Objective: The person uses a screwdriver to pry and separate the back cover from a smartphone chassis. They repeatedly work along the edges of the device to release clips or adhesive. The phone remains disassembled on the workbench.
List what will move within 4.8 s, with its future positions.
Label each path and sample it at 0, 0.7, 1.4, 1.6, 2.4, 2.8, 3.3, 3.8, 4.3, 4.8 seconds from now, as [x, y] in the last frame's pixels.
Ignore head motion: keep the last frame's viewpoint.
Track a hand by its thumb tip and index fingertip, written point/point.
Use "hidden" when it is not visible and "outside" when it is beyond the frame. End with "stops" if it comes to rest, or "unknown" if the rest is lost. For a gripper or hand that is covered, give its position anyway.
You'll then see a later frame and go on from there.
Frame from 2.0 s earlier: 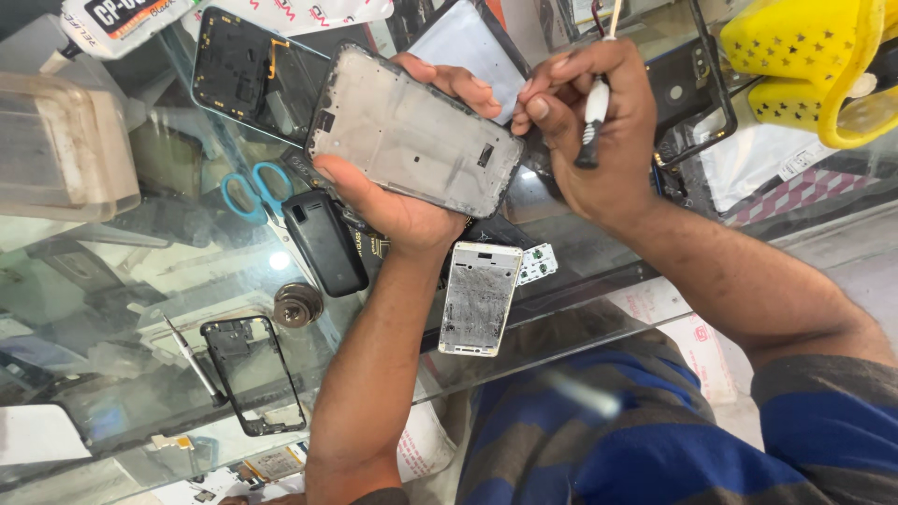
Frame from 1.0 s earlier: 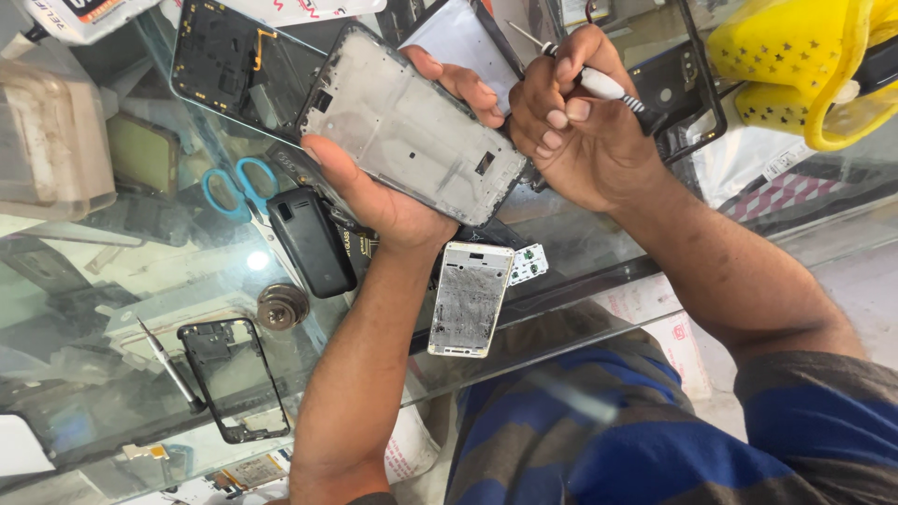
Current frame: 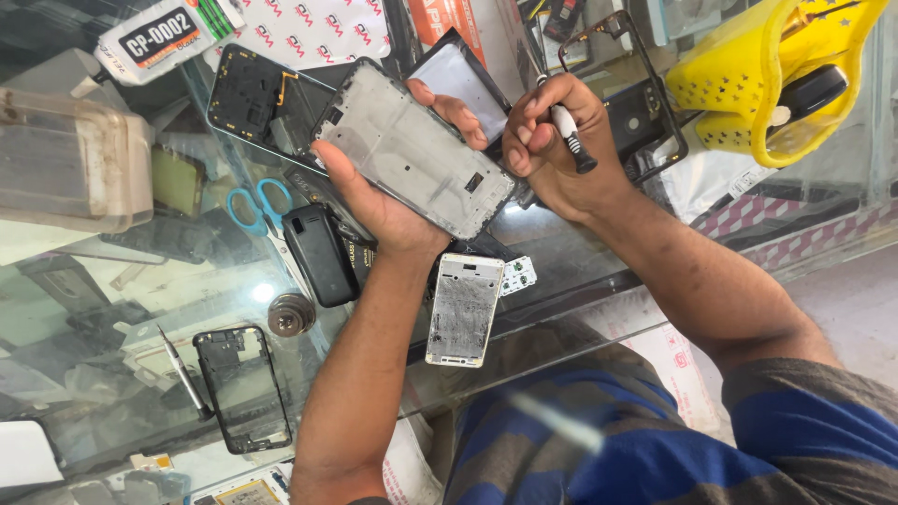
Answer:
grey metal phone chassis: [413, 147] [425, 142] [423, 108] [422, 111] [433, 115] [428, 116] [423, 120] [422, 119] [406, 129] [381, 139]
white and black screwdriver: [560, 115] [555, 140] [562, 134] [561, 135] [545, 123] [541, 123] [535, 124] [540, 126] [548, 163] [522, 204]
left hand: [307, 152]/[426, 107] [350, 177]/[446, 90] [417, 126]/[472, 96] [414, 126]/[467, 92] [441, 145]/[459, 123] [431, 149]/[457, 143] [433, 143]/[457, 154] [425, 135]/[451, 156] [410, 163]/[427, 138] [309, 178]/[418, 100]
right hand: [545, 134]/[537, 119] [502, 152]/[513, 133] [514, 137]/[519, 122] [514, 137]/[515, 119] [489, 150]/[509, 105] [482, 151]/[509, 115] [486, 157]/[504, 111] [488, 160]/[506, 113] [494, 190]/[513, 151] [459, 242]/[474, 218]

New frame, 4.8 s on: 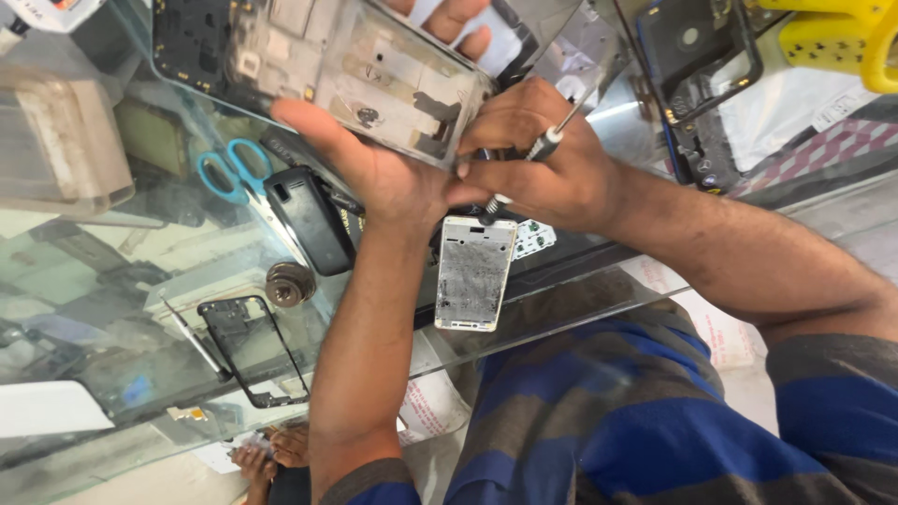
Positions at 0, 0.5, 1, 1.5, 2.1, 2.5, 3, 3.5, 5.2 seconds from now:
grey metal phone chassis: [362, 67] [371, 80] [394, 82] [391, 71] [443, 75] [478, 113] [496, 103] [425, 96] [465, 106]
white and black screwdriver: [540, 147] [578, 119] [601, 143] [606, 100] [657, 56] [632, 80] [673, 115] [625, 124] [616, 78]
left hand: [276, 124]/[407, 10] [274, 112]/[429, 39] [297, 116]/[452, 37] [331, 143]/[445, 39] [243, 115]/outside [304, 136]/[486, 42] [474, 147]/[512, 43] [308, 71]/[434, 49] [400, 51]/[412, 106]
right hand: [464, 195]/[480, 168] [476, 133]/[504, 126] [580, 197]/[541, 109] [562, 103]/[557, 65] [592, 32]/[626, 11] [605, 30]/[612, 32] [645, 97]/[605, 56] [621, 108]/[567, 66] [542, 62]/[527, 73]

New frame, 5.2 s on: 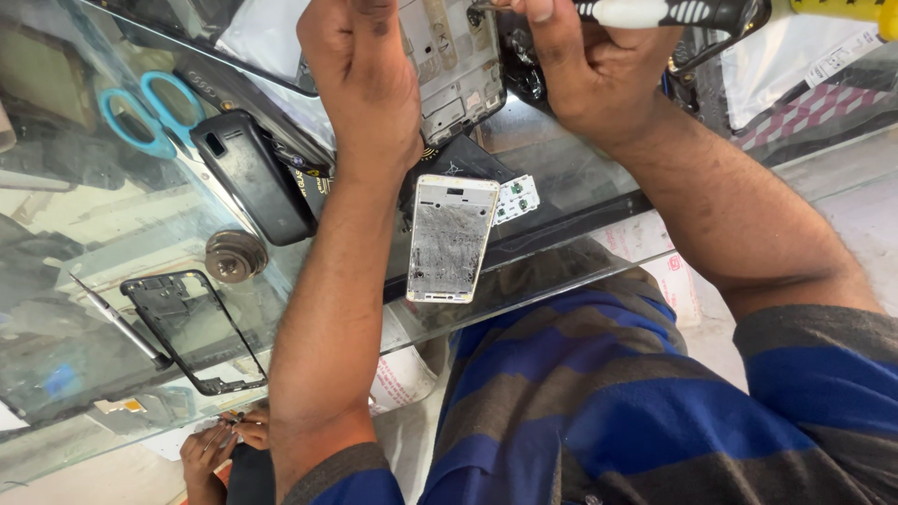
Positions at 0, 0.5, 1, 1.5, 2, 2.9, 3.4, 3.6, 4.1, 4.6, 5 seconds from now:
grey metal phone chassis: [449, 49] [456, 53] [453, 53] [391, 23] [390, 21] [386, 39] [375, 52] [370, 52] [432, 44] [431, 42] [442, 47]
white and black screwdriver: [617, 11] [620, 14] [623, 17] [577, 39] [590, 57] outside outside outside [610, 13] [598, 9] [605, 4]
left hand: outside/[390, 51] outside/[390, 52] outside/[386, 45] [292, 16]/outside [284, 13]/outside [239, 35]/outside [241, 41]/outside [245, 28]/outside outside outside [323, 10]/[418, 21]

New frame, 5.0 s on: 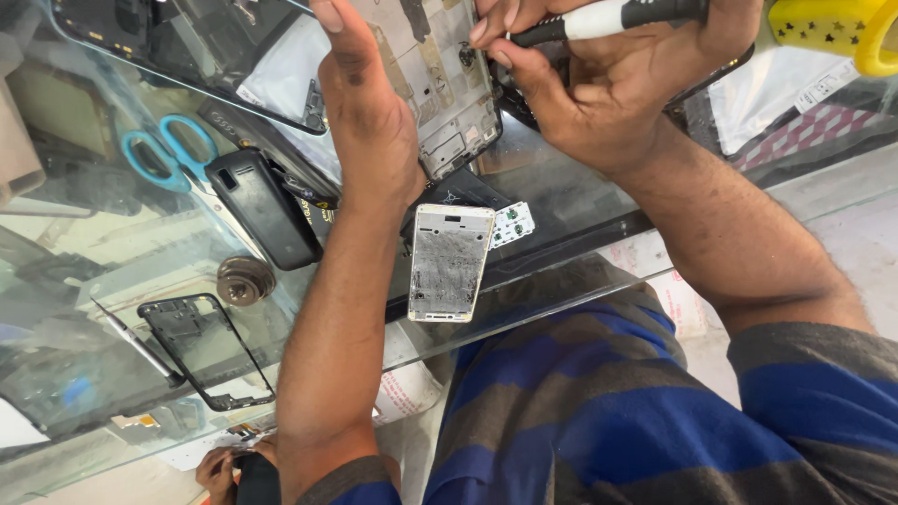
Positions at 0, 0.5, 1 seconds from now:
grey metal phone chassis: [435, 63] [435, 79] [443, 95]
white and black screwdriver: [589, 21] [572, 35] hidden
left hand: [320, 28]/[412, 39] [325, 32]/[404, 40] [338, 49]/[406, 59]
right hand: [498, 50]/[506, 29] [497, 59]/[507, 44] [498, 63]/[512, 61]

